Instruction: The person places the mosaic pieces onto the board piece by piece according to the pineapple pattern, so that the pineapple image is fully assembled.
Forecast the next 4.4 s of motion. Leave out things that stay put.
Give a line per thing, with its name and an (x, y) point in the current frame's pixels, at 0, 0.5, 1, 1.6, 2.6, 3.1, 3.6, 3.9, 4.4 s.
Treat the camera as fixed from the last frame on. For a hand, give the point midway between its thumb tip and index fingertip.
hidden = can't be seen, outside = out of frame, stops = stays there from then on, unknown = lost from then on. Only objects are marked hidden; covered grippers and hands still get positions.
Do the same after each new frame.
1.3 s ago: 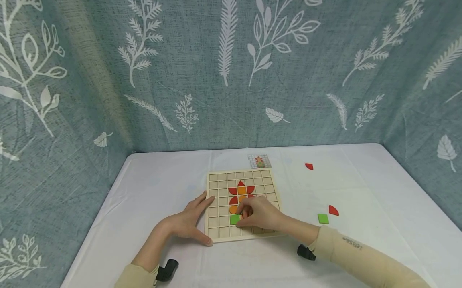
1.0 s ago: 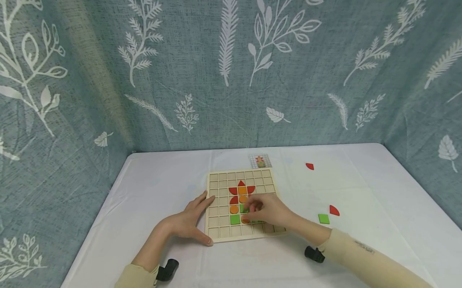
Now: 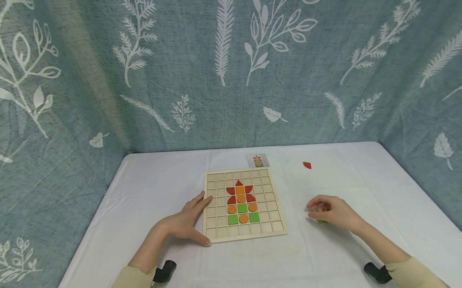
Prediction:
green square tile: (321, 217) (321, 217) (318, 215) (298, 212) (248, 227) stops
red quarter-circle tile: (329, 210) (329, 210) (329, 210) (329, 210) (329, 210) (329, 210) (327, 208) (326, 208) (314, 207)
right hand: (296, 209) (311, 214) (308, 214) (289, 212) (241, 226) (241, 223) (292, 209) (313, 206) (301, 206)

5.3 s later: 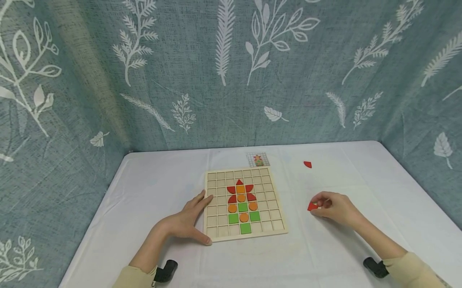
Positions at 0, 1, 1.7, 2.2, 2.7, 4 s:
red quarter-circle tile: (313, 206) (290, 206) (258, 227) stops
right hand: (300, 206) (279, 205) (247, 224) (244, 224) (254, 211) (300, 164)

